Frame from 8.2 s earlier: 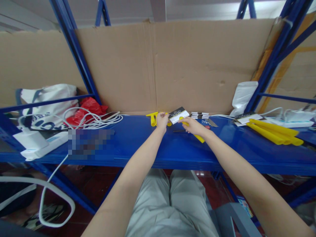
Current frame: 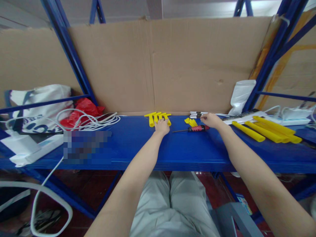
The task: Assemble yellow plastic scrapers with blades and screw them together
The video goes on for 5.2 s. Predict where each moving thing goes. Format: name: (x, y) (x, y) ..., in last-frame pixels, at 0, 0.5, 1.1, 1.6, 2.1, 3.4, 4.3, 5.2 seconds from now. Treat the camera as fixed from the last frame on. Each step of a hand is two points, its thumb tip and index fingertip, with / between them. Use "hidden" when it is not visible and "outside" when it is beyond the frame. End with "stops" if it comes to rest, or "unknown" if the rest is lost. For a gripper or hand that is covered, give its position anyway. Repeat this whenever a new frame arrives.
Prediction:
yellow T-shaped scraper handle: (166, 119) (167, 118) (178, 113) (185, 114) (182, 117) (165, 129) stops
left hand: (167, 125)/(169, 120) (169, 121)/(173, 119) (166, 113)/(170, 109) (173, 111)/(177, 111) (180, 122)/(179, 120) (175, 124)/(173, 122) stops
right hand: (202, 119)/(199, 120) (197, 119)/(194, 120) (196, 114)/(194, 114) (202, 107)/(198, 110) (193, 113)/(190, 110) (191, 129)/(193, 128) (207, 120)/(212, 122) (211, 116)/(213, 119)

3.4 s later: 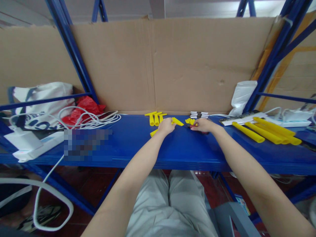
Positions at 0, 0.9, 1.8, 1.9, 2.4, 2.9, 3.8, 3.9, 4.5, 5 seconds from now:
yellow T-shaped scraper handle: (165, 128) (166, 129) (166, 129) (166, 129) (167, 126) (167, 125) (169, 127) (169, 127) (173, 128) (173, 128)
metal scraper blade: hidden (210, 122) (211, 119) (208, 112) (182, 116) (182, 115) (185, 120) (185, 120) (191, 122) (191, 122)
left hand: (175, 123)/(173, 122) (176, 124)/(174, 123) (176, 125)/(174, 123) (177, 125)/(174, 123) (177, 121)/(176, 119) (177, 121)/(180, 116) (181, 124)/(185, 119) (181, 124)/(185, 118) (186, 126)/(191, 120) (187, 126)/(193, 121)
right hand: (191, 128)/(193, 127) (207, 120)/(212, 122) (211, 116)/(213, 119) (209, 114)/(210, 118) (187, 118)/(189, 121) (186, 120)/(189, 123) (185, 122)/(188, 124) (186, 121)/(189, 123) (190, 117)/(190, 119) (190, 118)/(191, 119)

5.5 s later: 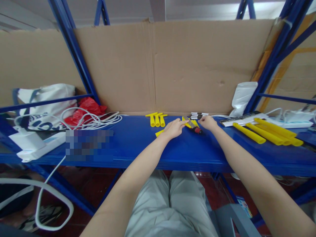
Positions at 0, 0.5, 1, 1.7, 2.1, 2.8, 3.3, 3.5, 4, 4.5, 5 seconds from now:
small yellow clamp plate: (195, 123) (195, 123) (198, 122) (203, 116) (199, 113) (191, 120) stops
right hand: (199, 121)/(198, 123) (198, 125)/(198, 128) (201, 125)/(201, 126) (205, 115)/(202, 114) (199, 114)/(199, 113) (188, 119)/(191, 121) (186, 120)/(190, 123) (186, 121)/(191, 123) (186, 119)/(190, 121) stops

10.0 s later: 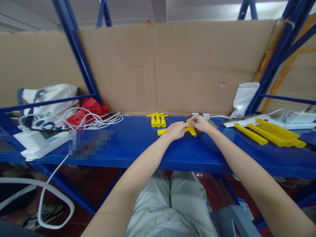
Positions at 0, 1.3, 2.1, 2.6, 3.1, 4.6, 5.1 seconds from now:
small yellow clamp plate: (191, 128) (188, 124) (187, 126) (187, 126) (187, 125) (181, 117) (180, 118)
left hand: (187, 130)/(189, 128) (184, 128)/(186, 120) (180, 129)/(184, 122) (181, 129)/(185, 122) (182, 130)/(186, 123) (183, 123)/(181, 122) (183, 124)/(181, 123)
right hand: (190, 121)/(190, 122) (190, 122)/(188, 124) (211, 124)/(209, 123) (212, 126)/(209, 125) (211, 125)/(210, 127) (189, 119)/(188, 121) (187, 121)/(187, 122)

